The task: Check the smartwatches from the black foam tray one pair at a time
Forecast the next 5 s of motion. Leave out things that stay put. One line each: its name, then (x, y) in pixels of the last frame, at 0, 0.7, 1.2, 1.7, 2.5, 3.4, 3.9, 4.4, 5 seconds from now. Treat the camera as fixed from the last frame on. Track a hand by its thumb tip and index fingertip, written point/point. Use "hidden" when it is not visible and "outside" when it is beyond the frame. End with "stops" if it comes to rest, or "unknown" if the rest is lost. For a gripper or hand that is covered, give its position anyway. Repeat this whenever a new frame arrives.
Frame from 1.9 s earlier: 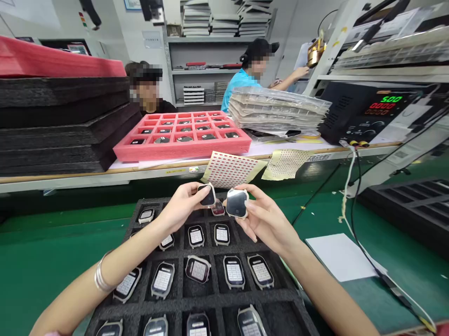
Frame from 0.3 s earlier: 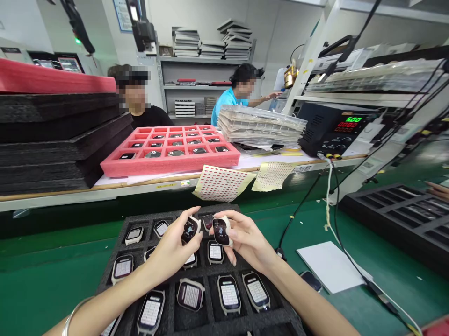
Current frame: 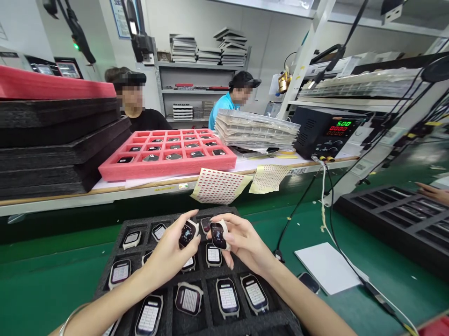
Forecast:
smartwatch with silver case: (187, 233) (188, 232) (186, 230) (187, 229) (184, 232) (185, 242) (180, 240) (179, 233) (180, 236)
smartwatch with silver case: (218, 234) (218, 233) (218, 233) (216, 227) (217, 225) (288, 250) stops
smartwatch with silver case: hidden hidden hidden hidden hidden (271, 245) (226, 225) (210, 224) (211, 233)
left hand: (197, 234)/(199, 211) (196, 235)/(199, 215) (195, 232)/(196, 209) (189, 228)/(193, 215) (197, 236)/(195, 218) (202, 247)/(196, 227) (192, 241)/(195, 219) (189, 234)/(191, 212) (190, 238)/(195, 218)
right hand: (223, 234)/(213, 221) (222, 232)/(213, 219) (224, 230)/(213, 217) (220, 224)/(210, 210) (221, 223)/(214, 210) (269, 245)/(266, 235) (233, 226)/(219, 199) (216, 223)/(204, 207) (215, 232)/(202, 219)

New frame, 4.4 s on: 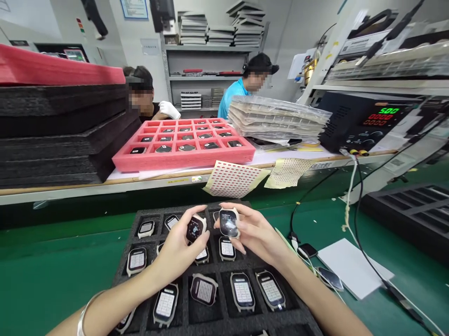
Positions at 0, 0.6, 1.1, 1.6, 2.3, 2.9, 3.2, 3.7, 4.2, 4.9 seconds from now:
smartwatch with silver case: (195, 229) (196, 232) (196, 235) (194, 233) (194, 229) (201, 226) (201, 226) (202, 227) (203, 226) (203, 214)
smartwatch with silver case: (229, 222) (229, 231) (229, 233) (228, 233) (226, 231) (228, 228) (229, 228) (237, 235) (251, 242) (251, 242)
left hand: (206, 230)/(207, 208) (206, 234)/(211, 215) (205, 237)/(212, 217) (204, 236)/(210, 216) (206, 235)/(206, 208) (204, 227)/(207, 210) (205, 230)/(208, 212) (207, 229)/(209, 212) (211, 223)/(210, 215) (211, 214)/(206, 203)
right hand: (236, 222)/(222, 204) (236, 232)/(220, 216) (235, 232)/(219, 216) (234, 235)/(218, 216) (233, 230)/(216, 211) (230, 226)/(220, 205) (230, 225)/(221, 206) (237, 250)/(226, 216) (242, 223)/(236, 218) (240, 217)/(242, 213)

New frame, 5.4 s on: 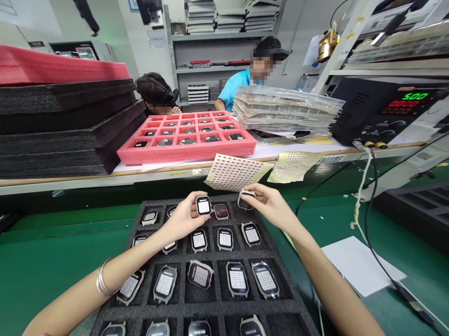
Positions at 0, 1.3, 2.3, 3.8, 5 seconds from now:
smartwatch with silver case: (246, 200) (251, 211) (226, 211) (225, 220) (225, 219)
smartwatch with purplish screen: (221, 211) (212, 217) (201, 216) (199, 221) (199, 213)
left hand: (211, 214)/(208, 196) (220, 203)/(223, 203) (210, 220)/(210, 199) (208, 223)/(211, 206) (207, 225)/(206, 199)
right hand: (242, 196)/(242, 194) (245, 202)/(237, 194) (237, 209)/(229, 196) (237, 219)/(226, 204) (230, 235)/(223, 202)

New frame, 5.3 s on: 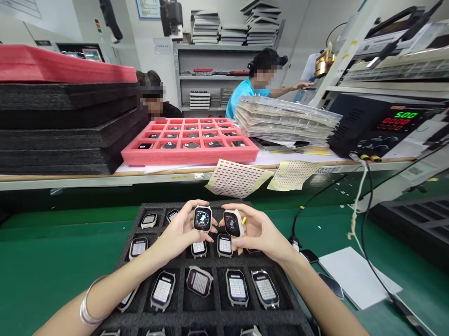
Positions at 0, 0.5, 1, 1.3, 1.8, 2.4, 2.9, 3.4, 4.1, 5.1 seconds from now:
smartwatch with silver case: (233, 222) (232, 221) (233, 227) (230, 222) (232, 225) (231, 229) (230, 231) (232, 232) (230, 233) (233, 227)
smartwatch with purplish screen: (202, 218) (201, 221) (195, 222) (196, 223) (197, 224) (196, 226) (196, 229) (196, 227) (197, 226) (202, 221)
left hand: (209, 234)/(209, 205) (210, 232)/(208, 208) (206, 226)/(207, 212) (208, 228)/(208, 209) (208, 229)/(209, 211) (204, 230)/(209, 213) (206, 233)/(210, 216) (206, 232)/(210, 212) (204, 231)/(209, 214) (206, 232)/(208, 207)
right hand: (232, 242)/(225, 207) (230, 236)/(226, 211) (237, 246)/(227, 214) (235, 231)/(224, 204) (239, 226)/(224, 208) (238, 232)/(223, 212) (238, 237)/(223, 216) (239, 238)/(224, 215) (237, 239)/(224, 218) (231, 245)/(225, 213)

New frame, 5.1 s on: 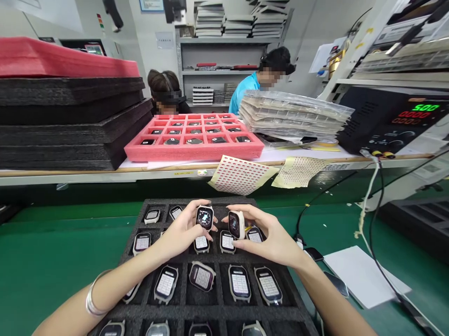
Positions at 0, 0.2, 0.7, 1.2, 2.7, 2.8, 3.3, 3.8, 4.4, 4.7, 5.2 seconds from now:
smartwatch with silver case: (236, 224) (237, 222) (235, 224) (234, 219) (229, 227) (228, 227) (228, 227) (228, 228) (227, 228) (228, 224) (229, 224)
smartwatch with purplish screen: (205, 217) (204, 219) (202, 218) (198, 218) (200, 223) (200, 225) (199, 225) (196, 222) (198, 218) (204, 217) (207, 222)
left hand: (209, 228)/(212, 203) (208, 230)/(212, 204) (213, 227)/(211, 206) (210, 222)/(208, 207) (207, 229)/(211, 215) (206, 230)/(211, 217) (206, 230)/(210, 217) (203, 226)/(206, 212) (211, 227)/(208, 203) (207, 221)/(211, 203) (209, 223)/(215, 207)
right hand: (234, 241)/(229, 209) (234, 237)/(228, 210) (234, 241)/(226, 212) (235, 235)/(226, 204) (231, 216)/(218, 209) (230, 215)/(217, 210) (229, 215)/(217, 210) (229, 217)/(216, 211) (229, 216)/(217, 210) (230, 213)/(219, 206) (229, 213)/(219, 207)

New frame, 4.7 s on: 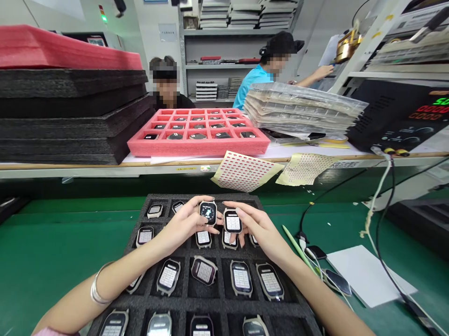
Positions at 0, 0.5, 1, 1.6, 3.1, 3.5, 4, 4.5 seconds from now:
smartwatch with silver case: (232, 220) (233, 220) (232, 207) (228, 224) stops
smartwatch with purplish screen: (208, 213) (211, 218) (219, 227) (240, 253) (236, 251) stops
left hand: (211, 217)/(215, 199) (213, 219)/(219, 203) (227, 245)/(228, 210) (244, 273)/(246, 229) (241, 264)/(242, 228) stops
right hand: (235, 210)/(223, 203) (233, 210)/(223, 203) (237, 223)/(227, 224) (258, 259)/(226, 246) (245, 258)/(230, 248) (248, 259)/(232, 249) (247, 258)/(228, 244) (246, 260)/(229, 246)

